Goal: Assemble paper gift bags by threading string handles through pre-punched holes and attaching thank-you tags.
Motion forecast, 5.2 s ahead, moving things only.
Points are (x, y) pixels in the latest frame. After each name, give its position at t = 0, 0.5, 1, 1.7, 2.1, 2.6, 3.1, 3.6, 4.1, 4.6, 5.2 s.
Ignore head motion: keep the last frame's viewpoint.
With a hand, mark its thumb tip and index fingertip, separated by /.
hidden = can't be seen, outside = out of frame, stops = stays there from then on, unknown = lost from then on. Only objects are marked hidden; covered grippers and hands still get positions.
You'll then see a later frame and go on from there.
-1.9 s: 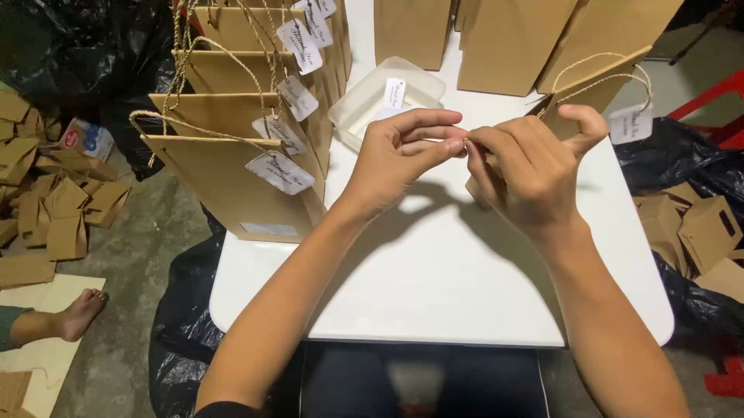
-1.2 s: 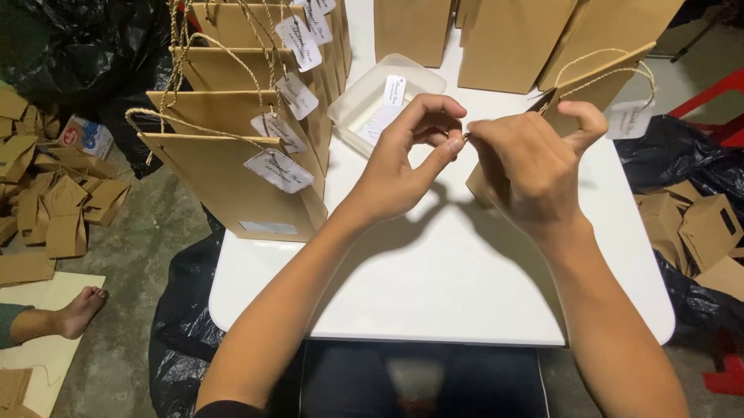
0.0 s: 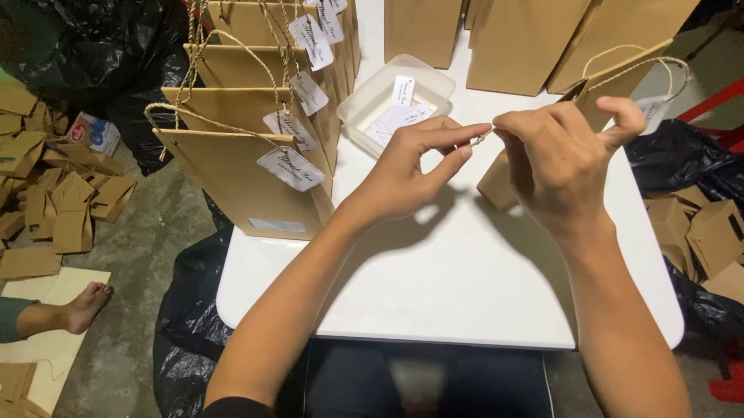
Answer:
brown paper gift bag with twine handle and white tag: (586, 104) (583, 112) (586, 113) (582, 117) (583, 112) (588, 108) (588, 112) (590, 112) (564, 132) (565, 145) (520, 159)
left hand: (466, 150)/(490, 127) (472, 141)/(483, 155) (473, 148)/(475, 178) (458, 133)/(465, 166) (460, 135)/(458, 168) (460, 132)/(458, 165) (467, 144)/(469, 115) (466, 145)/(474, 147) (473, 168)/(471, 176) (491, 192)/(488, 154) (473, 163)/(488, 136)
right hand: (505, 112)/(497, 124) (522, 145)/(487, 143) (518, 145)/(487, 145) (519, 152)/(485, 143) (523, 144)/(484, 140) (523, 126)/(490, 139) (518, 132)/(481, 134) (515, 133)/(486, 140) (520, 135)/(625, 41) (546, 131)/(554, 88) (500, 164)/(486, 136)

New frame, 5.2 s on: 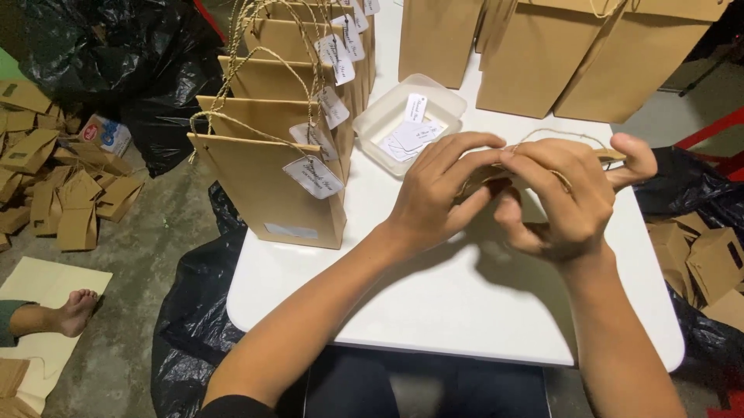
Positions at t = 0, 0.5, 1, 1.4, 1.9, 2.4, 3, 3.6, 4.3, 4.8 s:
brown paper gift bag with twine handle and white tag: (532, 180) (542, 170) (533, 172) (523, 174) (526, 196) (509, 208) (498, 244) (518, 248) (534, 258) (523, 218)
left hand: (486, 182)/(502, 156) (484, 186)/(512, 160) (480, 186)/(511, 160) (476, 183)/(497, 152) (485, 179)/(493, 156) (471, 188)/(494, 158) (466, 196)/(498, 157) (463, 196)/(501, 181) (506, 200)/(523, 172) (503, 218)/(500, 177)
right hand: (514, 183)/(502, 157) (534, 180)/(552, 122) (556, 155)/(517, 141) (542, 113)/(517, 93) (620, 75)/(586, 48) (661, 130)/(627, 99) (630, 48)/(605, 23) (618, 32)/outside (594, 37)/(584, 10) unknown

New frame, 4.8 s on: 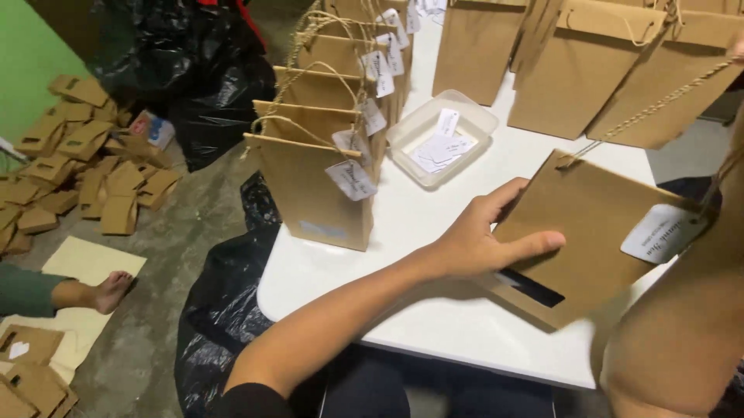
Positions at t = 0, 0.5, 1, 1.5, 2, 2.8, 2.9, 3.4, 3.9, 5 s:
brown paper gift bag with twine handle and white tag: (581, 242) (385, 285) (303, 219) (302, 204) stops
brown paper gift bag with twine handle, untagged: (579, 72) (579, 72) (579, 72) (579, 72) (579, 72) (579, 72) (579, 72) (579, 72) (593, 55) (694, 169)
left hand: (560, 240)/(557, 198) (358, 285)/(341, 239) (269, 225)/(280, 198) (265, 197)/(267, 170) (262, 194)/(267, 178) (238, 208)/(207, 188) (235, 209)/(205, 192) (225, 279)/(184, 287) (465, 344)/(437, 334) (658, 180)/(626, 80)

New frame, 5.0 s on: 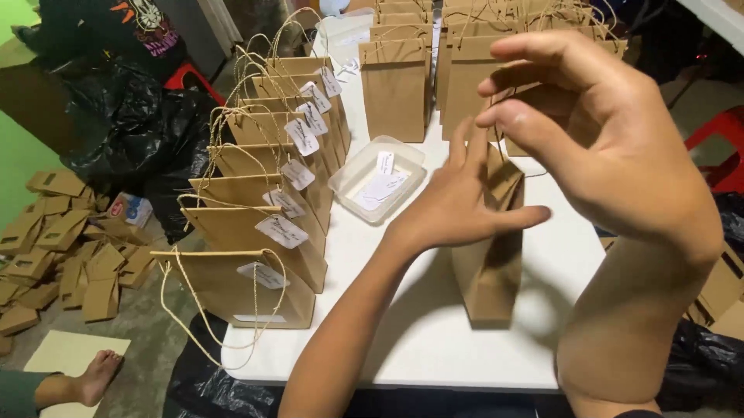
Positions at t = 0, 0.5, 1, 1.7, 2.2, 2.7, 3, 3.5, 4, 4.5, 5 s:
brown paper gift bag with twine handle, untagged: (491, 250) (460, 218) (477, 219) (462, 190) (465, 192) stops
left hand: (547, 218)/(509, 126) (457, 173)/(459, 158) (454, 181)/(450, 184) (420, 182)/(424, 166) (437, 177)/(438, 167) (435, 173)/(439, 168) (433, 172)/(438, 166) (447, 177)/(449, 164) (439, 167)/(438, 153) (431, 162)/(431, 158) (422, 161)/(421, 164)
right hand: (504, 110)/(494, 55) (505, 136)/(494, 104) (460, 166)/(449, 132) (461, 156)/(471, 165) (479, 151)/(456, 126) (473, 160)/(442, 144) (463, 159)/(448, 149) (465, 153)/(466, 151) (460, 149)/(466, 152) (457, 146)/(466, 155) (450, 149)/(464, 163)

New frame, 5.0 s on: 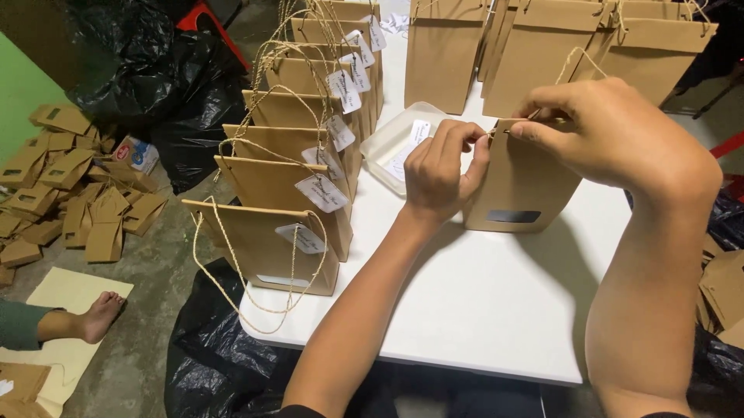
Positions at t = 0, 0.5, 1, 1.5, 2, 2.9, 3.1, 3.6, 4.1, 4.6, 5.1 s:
brown paper gift bag with twine handle, untagged: (523, 178) (509, 176) (509, 180) (511, 176) (508, 190) (502, 182) (498, 181) (497, 195) (573, 157) (558, 194) (556, 175)
left hand: (478, 135)/(476, 138) (456, 135)/(455, 129) (414, 124)/(420, 123) (430, 124)/(429, 118) (468, 144)/(462, 133) (453, 135)/(450, 127) (451, 133)/(448, 125) (501, 2)/(504, 9) (582, 35)/outside (595, 22)/(585, 36) (602, 12)/(595, 27)
right hand: (516, 124)/(526, 142) (526, 128)/(528, 153) (535, 133)/(524, 147) (544, 119)/(556, 113) (466, 154)/(456, 120) (471, 134)/(486, 133) (471, 133)/(503, 136) (517, 51)/(540, 30) (591, 20)/(588, 26) (596, 32)/(590, 44) (597, 48)/(590, 67)

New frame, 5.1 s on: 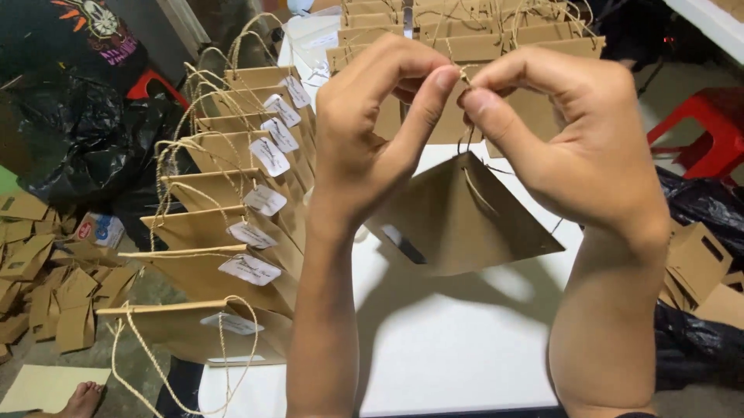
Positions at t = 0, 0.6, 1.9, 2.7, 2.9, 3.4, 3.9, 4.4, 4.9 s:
brown paper gift bag with twine handle, untagged: (459, 217) (502, 230) (478, 232) (464, 222) (464, 218) (447, 245) (450, 221) (452, 252) (451, 225)
left hand: (449, 72)/(453, 82) (461, 83)/(458, 82) (468, 94)/(463, 96) (461, 93)/(459, 107) (466, 90)/(462, 104) (467, 63)/(474, 78) (464, 62)/(464, 76) (475, 73)/(479, 88) (469, 67)/(472, 78)
right hand: (471, 93)/(470, 109) (476, 79)/(478, 80) (474, 91)/(473, 68) (475, 85)/(475, 88) (493, 76)/(495, 87) (492, 69)/(503, 70) (496, 78)/(500, 85) (483, 77)/(496, 83) (488, 77)/(505, 88)

